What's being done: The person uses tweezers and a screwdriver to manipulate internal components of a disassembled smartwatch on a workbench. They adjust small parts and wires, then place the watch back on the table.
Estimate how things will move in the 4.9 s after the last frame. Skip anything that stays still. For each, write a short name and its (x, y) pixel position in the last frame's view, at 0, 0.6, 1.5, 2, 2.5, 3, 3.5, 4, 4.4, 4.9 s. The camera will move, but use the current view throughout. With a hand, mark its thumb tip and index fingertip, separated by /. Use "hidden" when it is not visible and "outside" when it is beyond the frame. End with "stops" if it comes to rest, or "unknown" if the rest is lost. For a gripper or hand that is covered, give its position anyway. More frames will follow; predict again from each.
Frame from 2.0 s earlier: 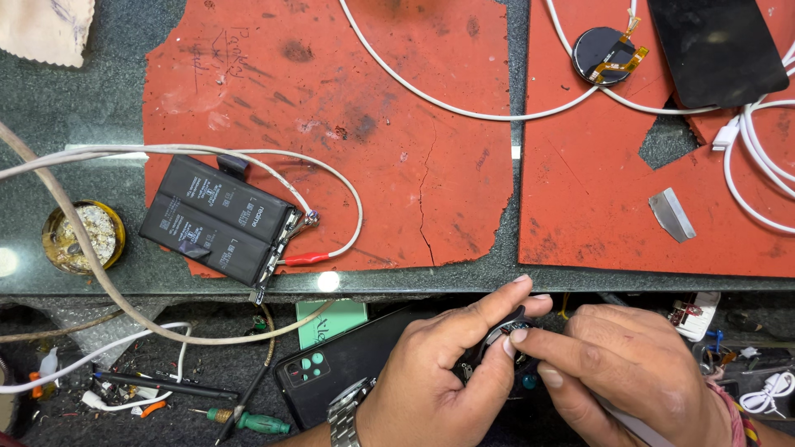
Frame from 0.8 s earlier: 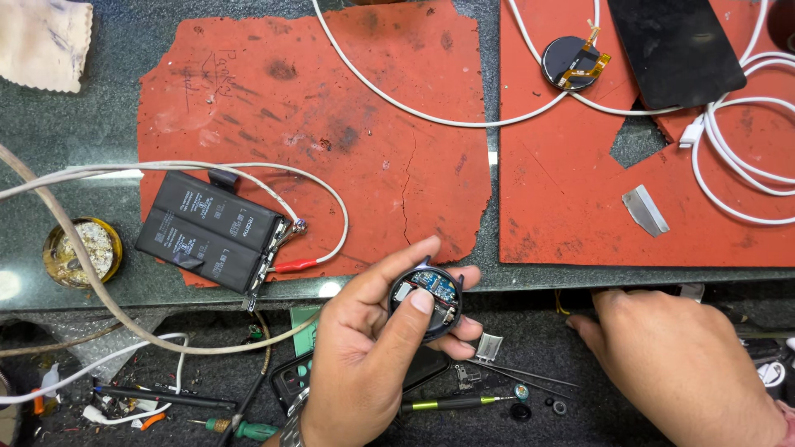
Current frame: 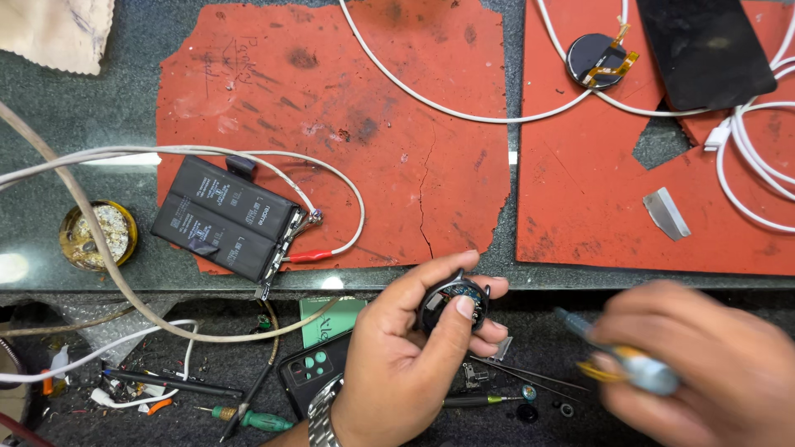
round black smartwatch body: (453, 308) (457, 322) (457, 322) (458, 322) (460, 326) (462, 328) (462, 328) (457, 320) (458, 311) (477, 301)
silver precision screwdriver with yellow string: (615, 351) (619, 376) (606, 381) (596, 379) (592, 371) (587, 365) (585, 363) (622, 365) (689, 302) (679, 215)
left hand: (464, 307)/(473, 258) (475, 319)/(475, 271) (476, 317)/(476, 269) (476, 317)/(474, 269) (479, 320)/(474, 271) (481, 321)/(476, 271) (480, 322)/(474, 270) (472, 315)/(470, 266) (468, 308)/(479, 262) (489, 298)/(498, 251)
right hand: (602, 367)/(604, 331) (667, 377)/(610, 351) (645, 393)/(592, 358) (644, 403)/(637, 385) (613, 408)/(612, 385) (590, 394)/(604, 355) (577, 388)/(606, 354) (638, 363)/(609, 344) (738, 342)/(744, 305) (782, 186)/(709, 208)

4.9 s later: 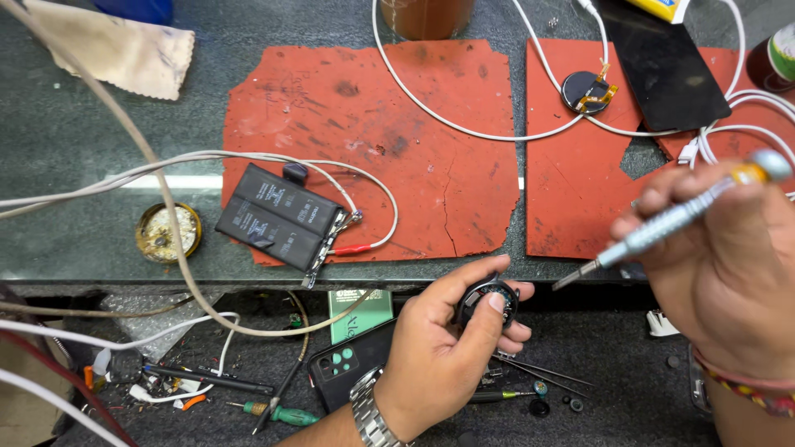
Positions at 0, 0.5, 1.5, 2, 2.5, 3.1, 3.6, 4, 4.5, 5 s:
round black smartwatch body: (487, 307) (503, 299) (544, 311) (560, 334) (566, 343) (574, 357) (573, 359) (572, 360) (563, 352) (565, 356)
silver precision screwdriver with yellow string: (665, 225) (450, 139) (600, 300) (613, 345) (619, 363) (634, 388) (633, 392) (628, 407) (605, 394) (609, 398)
left hand: (498, 303)/(505, 261) (513, 309)/(516, 249) (536, 355)/(536, 254) (557, 381)/(557, 277) (561, 391)/(560, 283) (564, 396)/(572, 294) (564, 397)/(572, 294) (561, 403)/(571, 300) (562, 404)/(568, 298) (560, 405)/(564, 306)
right hand: (749, 198)/(690, 219) (450, 158)/(450, 139) (573, 311)/(582, 281) (564, 328)/(578, 303) (578, 342)/(582, 312) (587, 359)/(586, 331) (591, 373)/(584, 336) (581, 374)/(581, 340) (572, 348)/(585, 332) (575, 346)/(591, 338)

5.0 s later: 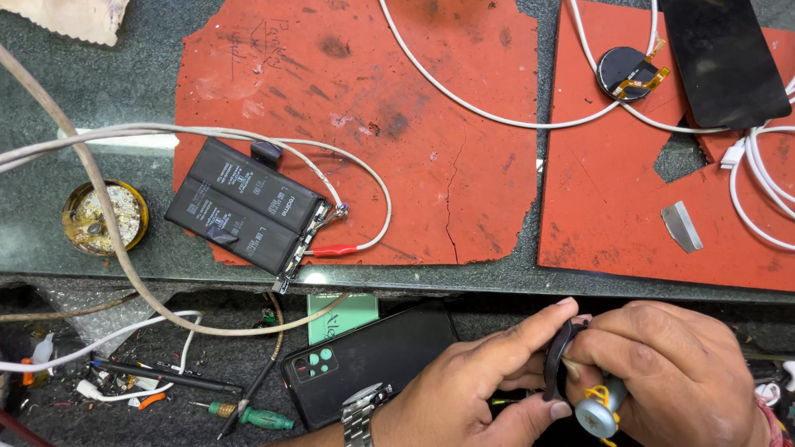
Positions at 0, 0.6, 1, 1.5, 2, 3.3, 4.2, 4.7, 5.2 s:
silver precision screwdriver with yellow string: (600, 406) (621, 402) (607, 406) (620, 403) (653, 389) (643, 325) (640, 325) (638, 331) (643, 320)
right hand: (568, 349)/(588, 344) (573, 354)/(594, 344) (575, 359)/(589, 340) (575, 360)/(592, 337) (585, 360)/(604, 335) (582, 354)/(596, 330) (582, 352)/(585, 328) (582, 351)/(582, 333) (613, 338)/(599, 323)

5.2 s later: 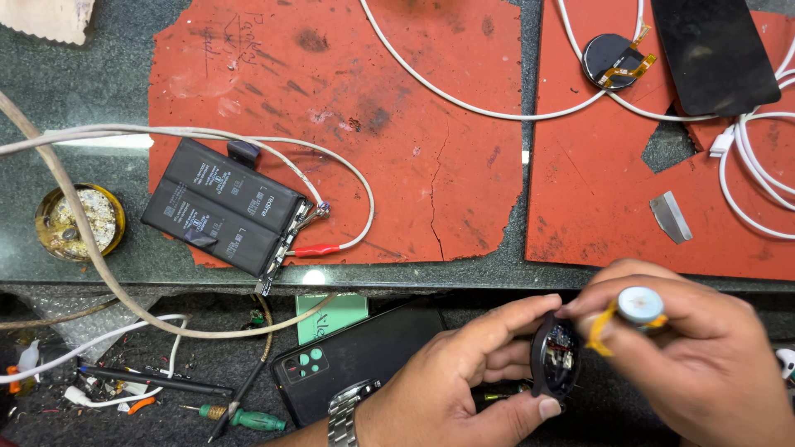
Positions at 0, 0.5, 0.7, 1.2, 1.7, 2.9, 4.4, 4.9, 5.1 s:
round black smartwatch body: (555, 356) (533, 343) (521, 338) (509, 333) (509, 333) (496, 332) stops
silver precision screwdriver with yellow string: (636, 310) (684, 347) (664, 343) (648, 334) (646, 332) (627, 344) (628, 339) (628, 345) (627, 345)
left hand: (543, 411)/(552, 300) (525, 396)/(532, 281) (516, 381)/(529, 282) (500, 366)/(519, 285) (506, 364)/(524, 284) (490, 362)/(520, 290) stops
right hand: (607, 330)/(593, 315) (781, 353)/(748, 312) (746, 358)/(716, 330) (693, 339)/(675, 323) (686, 337)/(666, 322) (655, 359)/(650, 339) stops

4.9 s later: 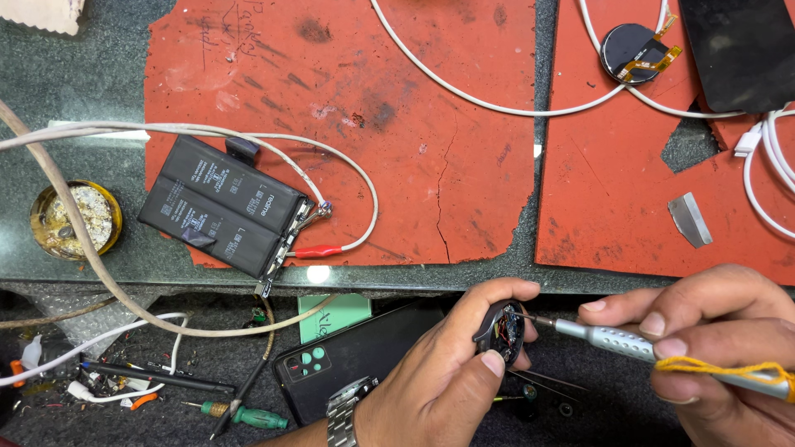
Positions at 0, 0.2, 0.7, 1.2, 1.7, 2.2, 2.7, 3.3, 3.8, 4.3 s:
round black smartwatch body: (501, 333) (500, 333) (496, 336) (489, 342) (487, 341) stops
silver precision screwdriver with yellow string: (638, 349) (637, 349) (640, 343) (631, 363) (625, 371) (624, 353) (628, 359) (628, 359) (621, 357) (618, 353)
left hand: (494, 357)/(527, 292) (497, 357)/(527, 294) (489, 355)/(527, 302) (476, 354)/(526, 323) (477, 353)/(522, 326) (479, 344)/(523, 325) (474, 337)/(520, 327) (474, 339)/(523, 326) (484, 351)/(519, 324) (485, 350)/(516, 320)
right hand: (668, 360)/(666, 342) (663, 361)/(666, 342) (664, 368)/(695, 338) (684, 375)/(693, 355) (686, 393)/(640, 363) (644, 363)/(660, 340) (668, 357)/(657, 341) (687, 375)/(650, 356) (626, 358)/(684, 369) (616, 366)/(662, 365)

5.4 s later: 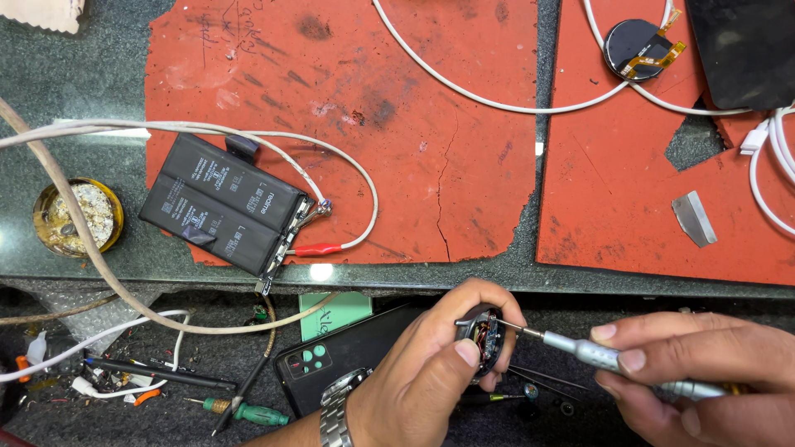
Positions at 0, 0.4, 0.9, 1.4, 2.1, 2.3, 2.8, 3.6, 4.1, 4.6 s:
round black smartwatch body: (479, 340) (478, 341) (477, 339) (475, 337) (472, 335) (472, 335) (472, 335) (501, 329) (502, 326) (556, 273)
silver precision screwdriver with yellow string: (617, 361) (618, 363) (614, 365) (609, 366) (604, 367) (602, 360) (601, 361) (640, 326) (572, 342) (619, 289)
left hand: (473, 337)/(517, 330) (479, 354)/(510, 334) (479, 349)/(508, 333) (477, 350)/(506, 332) (467, 339)/(509, 327) (469, 342)/(508, 325) (467, 341)/(507, 324) (498, 349)/(521, 287) (502, 339)/(516, 270) (509, 365)/(482, 240)
right hand: (608, 376)/(657, 395) (612, 377)/(664, 398) (613, 381)/(662, 383) (602, 382)/(652, 384) (595, 375)/(648, 392) (581, 375)/(638, 366) (592, 368)/(642, 357) (582, 368)/(648, 264) (510, 361)/(577, 287) (564, 312)/(626, 228)

